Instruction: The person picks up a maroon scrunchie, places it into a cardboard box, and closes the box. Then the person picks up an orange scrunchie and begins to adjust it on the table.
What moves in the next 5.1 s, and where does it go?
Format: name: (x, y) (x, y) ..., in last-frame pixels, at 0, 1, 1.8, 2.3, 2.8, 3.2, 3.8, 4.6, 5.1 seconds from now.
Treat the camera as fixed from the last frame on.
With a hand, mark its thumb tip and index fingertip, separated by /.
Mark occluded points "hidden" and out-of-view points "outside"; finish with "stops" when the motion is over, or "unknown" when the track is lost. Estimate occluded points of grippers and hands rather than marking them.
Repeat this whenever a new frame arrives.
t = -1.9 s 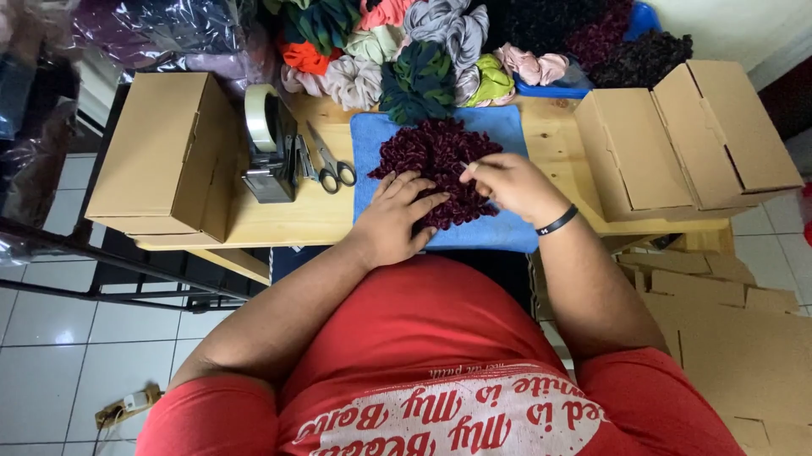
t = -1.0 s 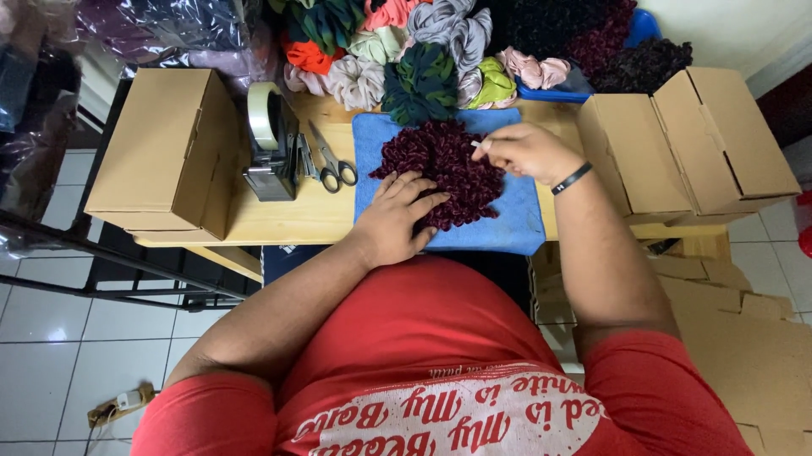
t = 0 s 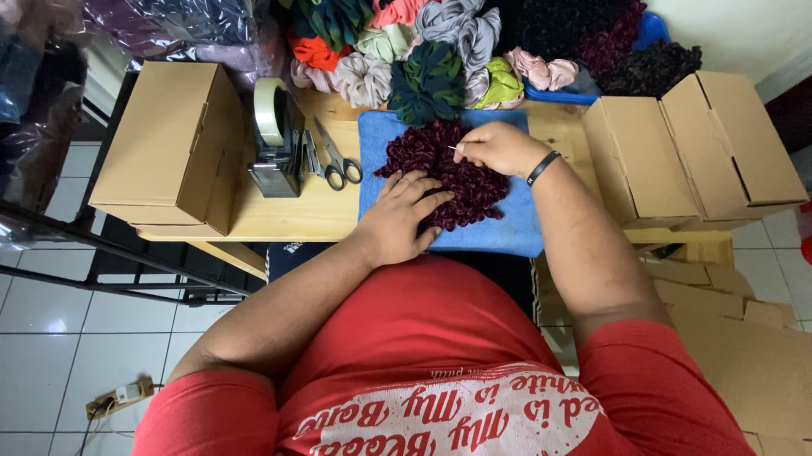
black-handled thread snips: (457, 148) (472, 172) (448, 185) (428, 185) (412, 179) (402, 174) (407, 171) (425, 150) (434, 143)
left hand: (437, 231)/(448, 196) (437, 227)/(448, 193) (408, 187)/(413, 169) (395, 173)/(406, 163) (379, 164)/(384, 151) (369, 162)/(376, 150) (374, 165)/(381, 155) (383, 169)/(386, 155) (389, 171)/(389, 155)
right hand: (456, 149)/(457, 155) (476, 173)/(472, 183) (452, 185)/(446, 194) (432, 187)/(426, 195) (412, 179)/(409, 184) (405, 176)/(404, 180) (405, 168)/(405, 178) (428, 149)/(426, 160) (433, 147)/(432, 157)

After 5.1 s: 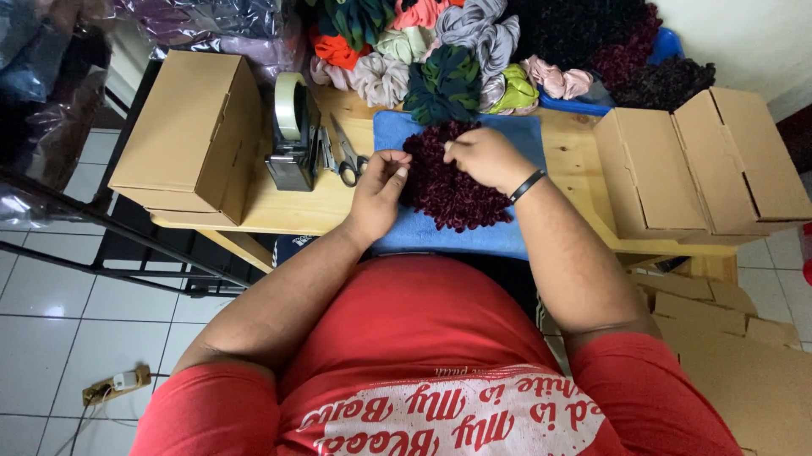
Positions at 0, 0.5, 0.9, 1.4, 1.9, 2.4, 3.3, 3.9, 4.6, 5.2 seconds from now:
maroon ruffled scrunchie: (458, 176) (459, 177) (459, 176) (459, 176) (459, 174) (460, 174) (469, 172) (448, 146) (553, 175) (580, 175)
black-handled thread snips: (449, 146) (461, 132) (467, 127) (438, 143) (462, 136) (478, 139) (530, 161) (530, 164) (598, 169) (668, 174)
left hand: (403, 170)/(404, 155) (404, 173)/(404, 158) (405, 175)/(404, 158) (406, 175)/(405, 158) (407, 175)/(406, 157) (407, 177)/(407, 159) (455, 156)/(461, 145) (452, 131)/(444, 124) (440, 178)/(441, 158) (428, 203)/(430, 183)
right hand: (448, 149)/(446, 159) (460, 143)/(463, 152) (467, 134)/(467, 145) (438, 143)/(439, 156) (462, 138)/(459, 151) (477, 139)/(475, 150) (536, 167)/(526, 165) (533, 170)/(526, 164) (573, 168)/(603, 125) (673, 174)/(696, 147)

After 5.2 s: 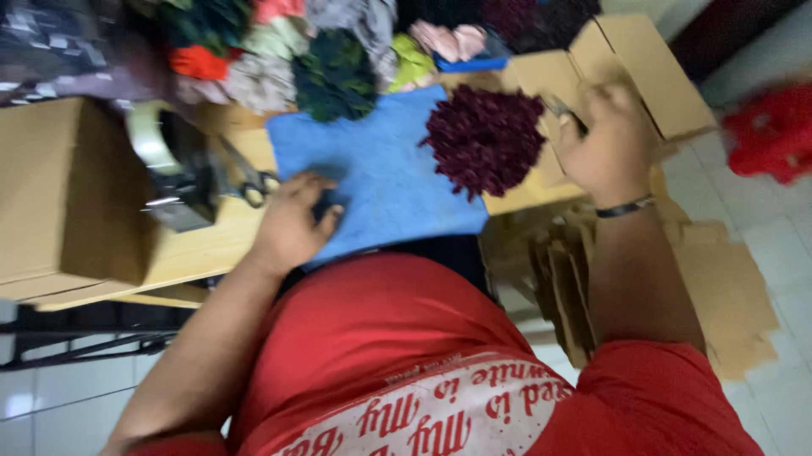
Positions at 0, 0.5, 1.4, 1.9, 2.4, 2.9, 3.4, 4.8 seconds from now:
foldable brown cardboard box: (704, 298) (704, 298) (694, 290) (698, 261) (718, 129) (305, 172) (254, 150) (309, 158)
left hand: (338, 207)/(334, 185) (336, 209)/(336, 187) (338, 208)/(337, 186) (325, 197)/(329, 185) (253, 162)/(322, 116) (250, 169)/(276, 180) (259, 231)/(248, 254) (311, 290)/(316, 253)
right hand: (569, 117)/(584, 85) (618, 258)/(630, 261) (614, 278)/(616, 283) unknown

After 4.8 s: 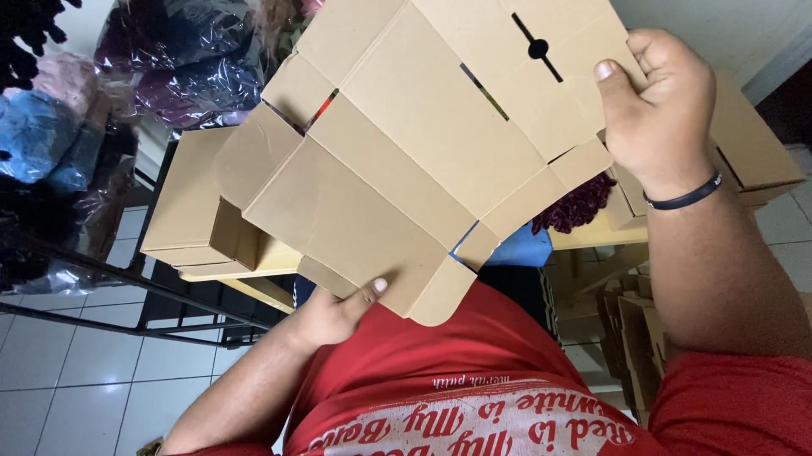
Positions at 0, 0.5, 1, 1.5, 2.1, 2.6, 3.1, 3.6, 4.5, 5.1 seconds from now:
foldable brown cardboard box: (412, 146) (437, 234) (430, 240) (423, 236) (412, 235) (418, 232) (422, 229) (423, 226) (428, 227) (430, 227)
left hand: (380, 286)/(388, 257) (362, 300)/(382, 297) (342, 207)/(344, 187) (325, 209)/(334, 198) (336, 227)/(304, 186) (349, 275)/(314, 211) (355, 246)/(335, 206) (367, 229)/(338, 194) (345, 191)/(353, 194) (356, 177)/(353, 162)
right hand: (608, 61)/(610, 73) (499, 110)/(498, 98) (461, 142)/(467, 117) (477, 192)/(491, 150) (486, 214)/(494, 173) (497, 241)/(508, 203) (499, 191)/(498, 208) (483, 205)/(499, 177) (506, 168)/(491, 177) (496, 154)/(493, 144)

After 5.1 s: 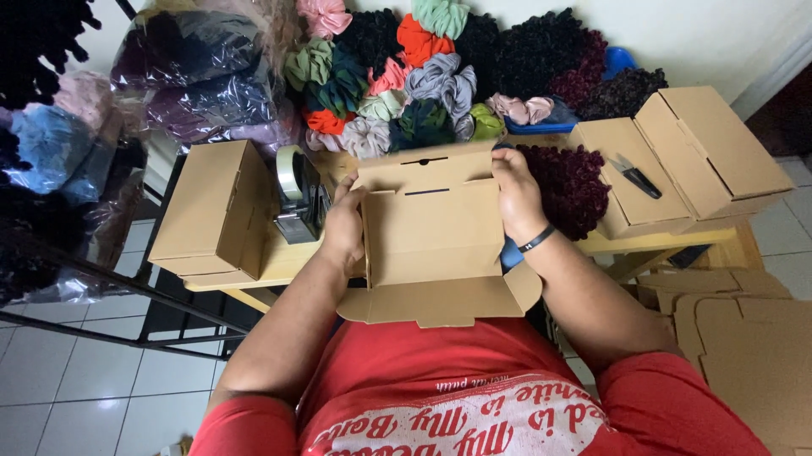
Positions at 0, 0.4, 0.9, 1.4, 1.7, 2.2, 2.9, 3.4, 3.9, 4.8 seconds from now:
maroon ruffled scrunchie: (562, 189) (562, 189) (562, 189) (553, 179) (535, 139) (433, 220) (437, 229) (429, 211) stops
foldable brown cardboard box: (433, 237) (436, 252) (435, 253) (439, 238) (437, 235) (436, 246) stops
left hand: (360, 189)/(357, 174) (372, 192)/(377, 190) (403, 198)/(399, 196) (394, 193)/(390, 180) (387, 182)/(382, 152) (420, 253)/(417, 199) (414, 258)/(412, 206) (398, 240)/(397, 196) (428, 239)/(419, 191) (434, 248)/(422, 181)
right hand: (496, 166)/(493, 156) (472, 178)/(472, 174) (445, 193)/(448, 190) (521, 201)/(536, 174) (540, 169)/(542, 133) (448, 248)/(434, 179) (453, 255)/(437, 205) (458, 221)/(443, 193) (435, 234)/(441, 185) (430, 238)/(433, 187)

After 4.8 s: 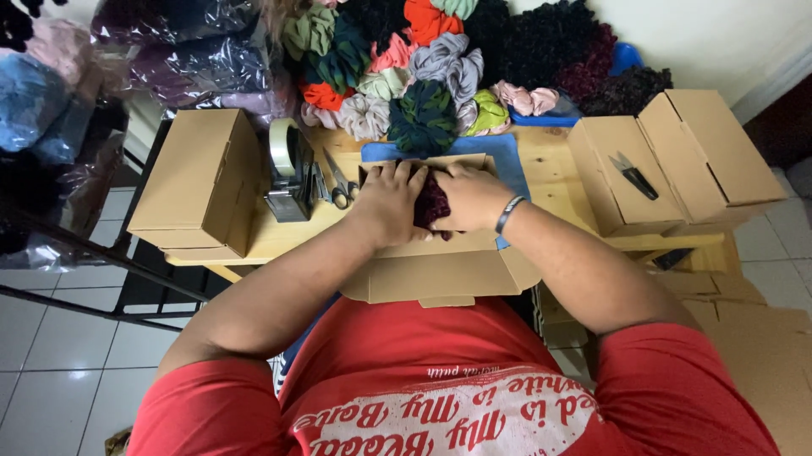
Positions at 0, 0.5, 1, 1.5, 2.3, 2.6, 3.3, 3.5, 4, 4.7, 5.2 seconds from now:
maroon ruffled scrunchie: (431, 203) (438, 200) (429, 203) (429, 203) (429, 203) (429, 203) (430, 209) (443, 198) (435, 164) (453, 214) (446, 236)
foldable brown cardboard box: (434, 236) (434, 236) (434, 230) (436, 231) (435, 231) (433, 232) (438, 229) (461, 229) (487, 163) (451, 200) (445, 222)
left hand: (431, 237)/(423, 168) (426, 223)/(410, 154) (405, 177)/(404, 158) (409, 181)/(412, 168) (379, 178)/(356, 159) (363, 171)/(349, 156) (383, 181)/(381, 177) (373, 195)/(384, 199) (391, 220)/(386, 175) (366, 216)/(359, 175) (367, 209)/(390, 204)
right hand: (428, 226)/(433, 175) (479, 190)/(483, 145) (485, 223)/(505, 176) (517, 307)/(514, 280) (502, 170)/(491, 163) (547, 212)/(540, 206) (486, 293)/(487, 284) (511, 276)/(490, 278) (466, 319)/(467, 241) (533, 195)/(509, 181) (530, 196)/(503, 196)

